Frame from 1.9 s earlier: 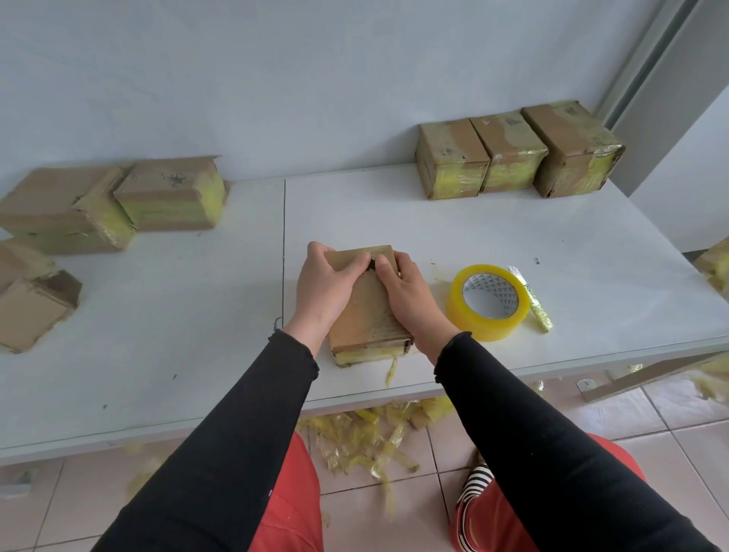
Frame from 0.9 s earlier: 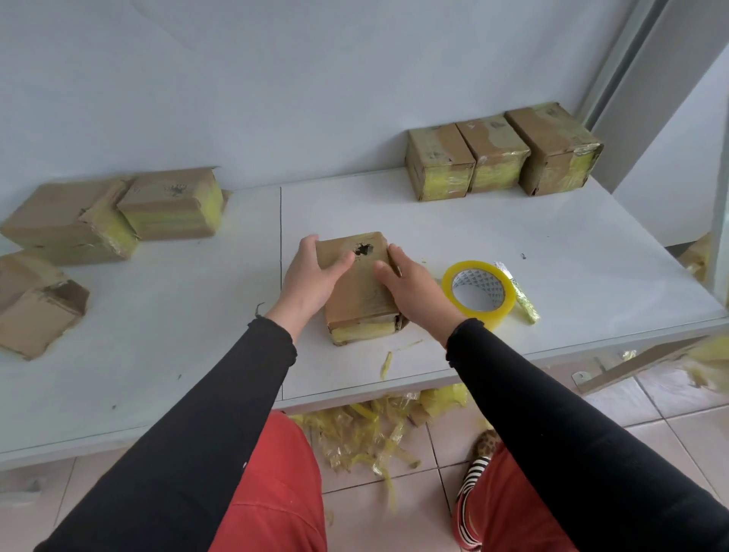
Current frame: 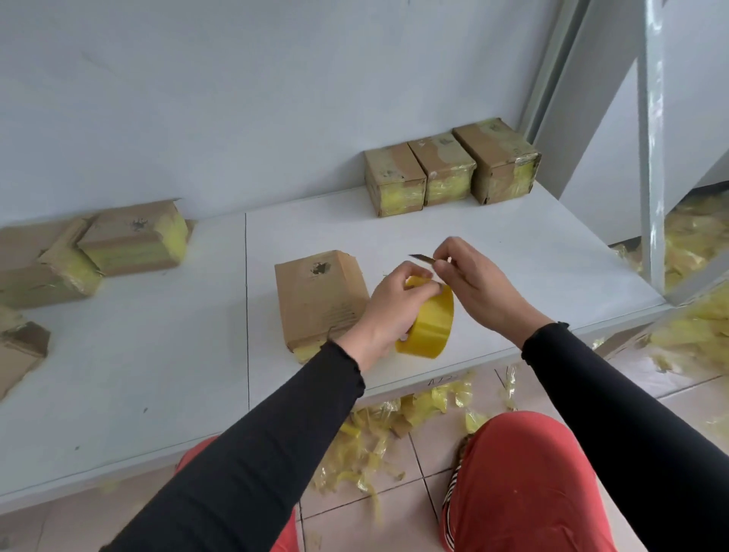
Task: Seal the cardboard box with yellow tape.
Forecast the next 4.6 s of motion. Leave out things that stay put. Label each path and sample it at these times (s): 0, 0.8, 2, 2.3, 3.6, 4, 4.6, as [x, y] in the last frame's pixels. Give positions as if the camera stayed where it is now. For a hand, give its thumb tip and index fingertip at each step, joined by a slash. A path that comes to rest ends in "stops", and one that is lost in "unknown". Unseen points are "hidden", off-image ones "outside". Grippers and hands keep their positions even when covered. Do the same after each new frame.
yellow tape roll: [426, 318] [352, 275] [349, 325] [347, 327] [351, 371] stops
utility knife blade with taped handle: [433, 262] [407, 275] [376, 367] [373, 365] [365, 328] [363, 335] [365, 336]
left hand: [442, 281]/[435, 279] [343, 241]/[343, 227] [336, 280]/[351, 278] [338, 274]/[335, 282] [319, 235]/[316, 245] [329, 265]/[319, 270] [308, 247]/[307, 254]
right hand: [435, 260]/[438, 272] [379, 281]/[399, 287] [338, 379]/[366, 369] [332, 379]/[366, 371] [350, 333]/[343, 353] [349, 340]/[352, 363] [353, 340]/[349, 356]

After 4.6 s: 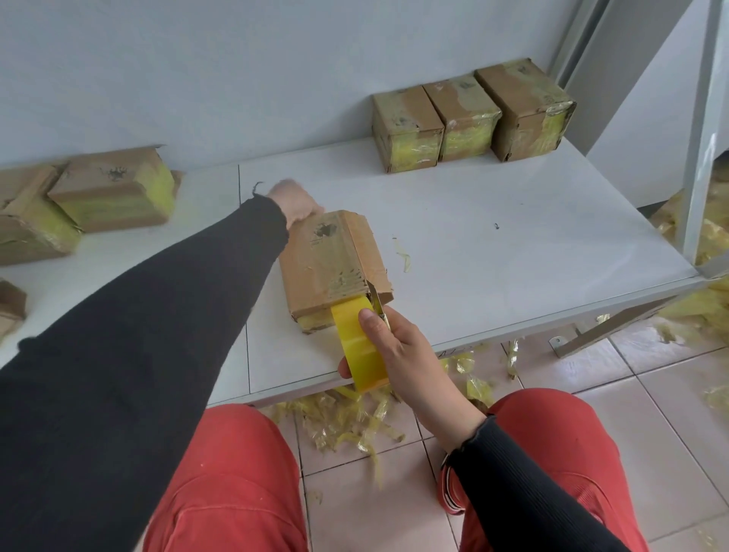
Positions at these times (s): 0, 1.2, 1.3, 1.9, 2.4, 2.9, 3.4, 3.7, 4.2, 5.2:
small cardboard box: [334, 269] [324, 224] [324, 226] [317, 224] [317, 224] [315, 223] [301, 219] [309, 219] stops
yellow tape roll: [361, 344] [328, 319] [327, 330] [325, 331] [327, 328] [322, 330] [323, 328] [324, 338] [325, 320] [360, 285]
utility knife blade with taped handle: [377, 306] [349, 297] [348, 301] [379, 266] [359, 249] [342, 235] [330, 233] [368, 246] [379, 330] [389, 260]
left hand: [310, 204]/[309, 212] [365, 210]/[336, 166] [366, 210]/[338, 167] [325, 278]/[332, 294] [321, 280]/[322, 288] [324, 278]/[322, 290] [318, 287]/[317, 286] [319, 294]/[310, 299] [303, 242]/[304, 261] [293, 164]/[287, 174]
right hand: [364, 310]/[359, 326] [327, 285]/[328, 320] [326, 286]/[323, 323] [366, 270]/[373, 282] [347, 259]/[356, 262] [335, 239]/[333, 224] [330, 249]/[334, 225] [352, 246]/[365, 272] [343, 315]/[325, 326] [364, 253]/[367, 275]

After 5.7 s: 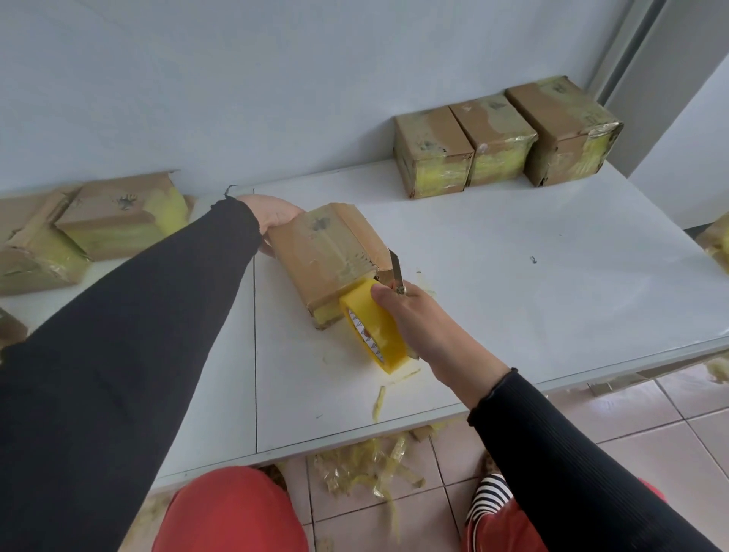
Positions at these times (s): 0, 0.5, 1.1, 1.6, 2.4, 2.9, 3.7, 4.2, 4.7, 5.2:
small cardboard box: [330, 262] [338, 266] [332, 265] [332, 261] [337, 255] [332, 238] [335, 267] [341, 264] [344, 254] [350, 248]
yellow tape roll: [375, 326] [373, 325] [375, 325] [374, 325] [316, 173] [379, 319] [341, 233] [396, 343] [378, 345] [341, 371]
utility knife blade with taped handle: [399, 282] [404, 286] [413, 326] [417, 326] [374, 177] [414, 305] [385, 222] [422, 317] [416, 341] [369, 379]
left hand: [311, 237]/[303, 245] [330, 202]/[317, 226] [375, 229]/[337, 210] [329, 315]/[317, 228] [324, 257]/[286, 186] [319, 243]/[295, 181] [298, 236]/[331, 221] [316, 231]/[339, 225] [398, 244]/[347, 204] [394, 228]/[370, 185]
right hand: [371, 278]/[372, 298] [374, 278]/[372, 298] [374, 295]/[363, 293] [377, 295]/[362, 302] [330, 158]/[337, 197] [388, 288]/[402, 317] [348, 196]/[351, 237] [393, 313]/[407, 333] [382, 314]/[373, 332] [343, 343]/[330, 342]

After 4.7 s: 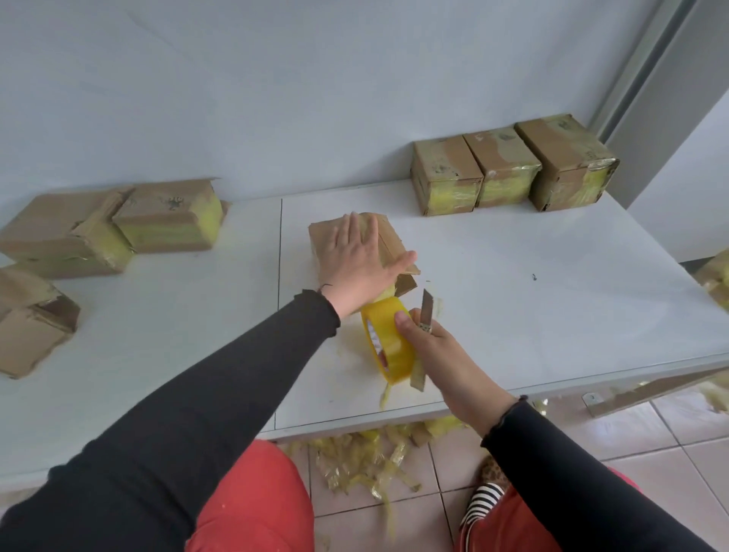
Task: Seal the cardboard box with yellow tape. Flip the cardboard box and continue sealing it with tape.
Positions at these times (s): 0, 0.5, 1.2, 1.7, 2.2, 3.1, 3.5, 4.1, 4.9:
small cardboard box: [362, 259] [369, 254] [363, 258] [363, 258] [359, 257] [366, 257] [366, 257] [362, 254] [371, 309]
yellow tape roll: [388, 339] [355, 360] [355, 361] [354, 358] [347, 392] [424, 339] [485, 323] stops
utility knife blade with taped handle: [424, 332] [382, 360] [394, 333] [400, 317] [372, 269] [453, 296] [503, 290] [521, 314] [521, 314]
left hand: [411, 253]/[367, 216] [409, 239]/[389, 201] [361, 311]/[364, 320] [356, 309]/[354, 318] [370, 338]/[370, 342] [444, 329]/[420, 305] [482, 363]/[498, 336] [365, 279]/[366, 246] [372, 283]/[366, 254]
right hand: [394, 311]/[385, 328] [360, 334]/[347, 334] [390, 292]/[401, 298] [410, 303]/[412, 307] [411, 275]/[370, 248] [456, 289]/[447, 294] [516, 293]/[503, 298] [369, 276]/[372, 261] [391, 262]/[376, 252]

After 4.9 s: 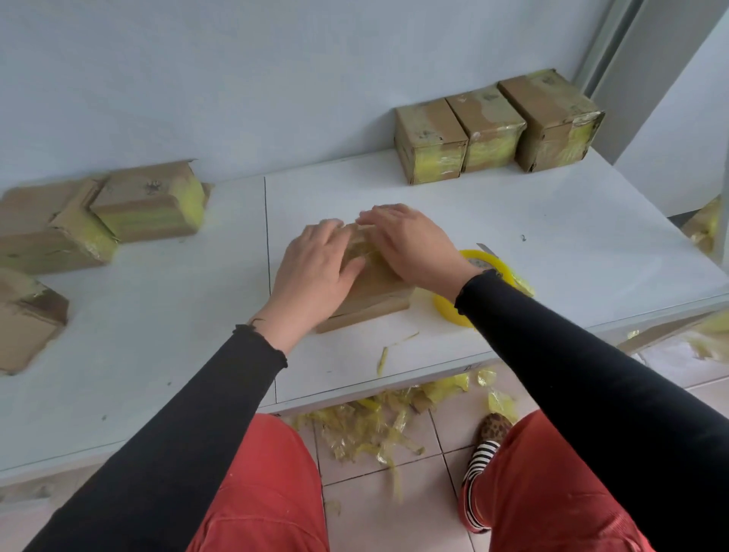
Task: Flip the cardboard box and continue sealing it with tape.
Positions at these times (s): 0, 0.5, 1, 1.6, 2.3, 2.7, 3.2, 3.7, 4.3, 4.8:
small cardboard box: [362, 279] [354, 275] [349, 265] [346, 279] [340, 281] [336, 281] [339, 282] [354, 262] stops
yellow tape roll: [473, 287] [473, 287] [473, 287] [473, 287] [473, 287] [473, 287] [473, 287] [473, 287] [472, 306] [414, 316]
utility knife blade with taped handle: [510, 273] [510, 273] [510, 273] [510, 273] [510, 273] [510, 273] [510, 273] [502, 264] [492, 253] [484, 262]
left hand: [361, 254]/[353, 225] [336, 257]/[296, 252] [330, 258]/[319, 237] [312, 254]/[303, 226] [330, 264]/[317, 232] [336, 269]/[318, 231] [335, 259]/[321, 223] [370, 232]/[371, 192] [500, 282]/[477, 261] [412, 284]/[413, 270]
right hand: [379, 231]/[364, 223] [379, 250]/[395, 218] [376, 233]/[390, 216] [391, 264]/[379, 241] [362, 274]/[363, 237] [363, 271]/[366, 234] [359, 264]/[362, 226] [448, 222]/[442, 210] [503, 256]/[504, 266] [490, 270]/[484, 280]

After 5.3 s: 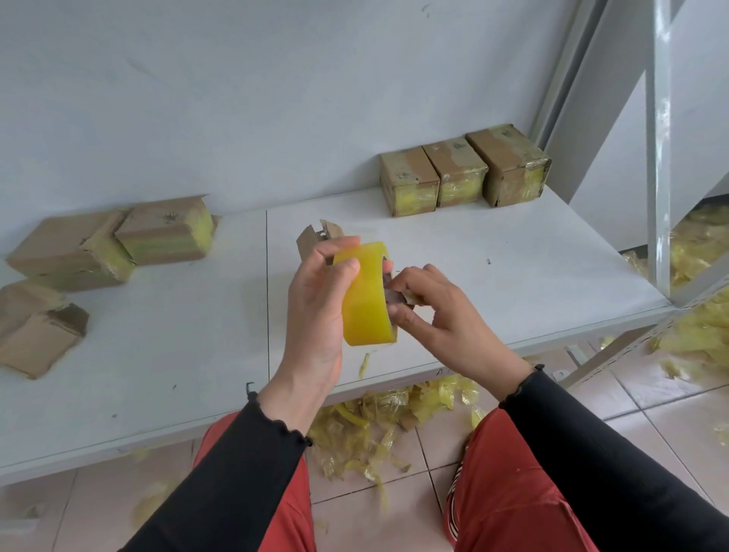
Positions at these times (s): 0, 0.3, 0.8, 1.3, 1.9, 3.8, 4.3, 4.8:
small cardboard box: [319, 245] [319, 245] [319, 245] [319, 245] [327, 263] hidden [338, 275] [338, 277]
yellow tape roll: [367, 294] [365, 289] [349, 317] [373, 317] [363, 304] [361, 334] stops
utility knife blade with taped handle: [399, 298] [402, 338] [391, 363] [414, 306] [401, 303] [384, 331] stops
left hand: [355, 261]/[357, 247] [360, 264]/[354, 251] [339, 254]/[335, 261] [311, 183]/[309, 185] [318, 206]/[319, 216] unknown
right hand: [386, 302]/[397, 309] [367, 350]/[375, 325] [358, 377]/[369, 359] [387, 301]/[368, 321] [377, 298]/[361, 304] [365, 317]/[377, 339] stops

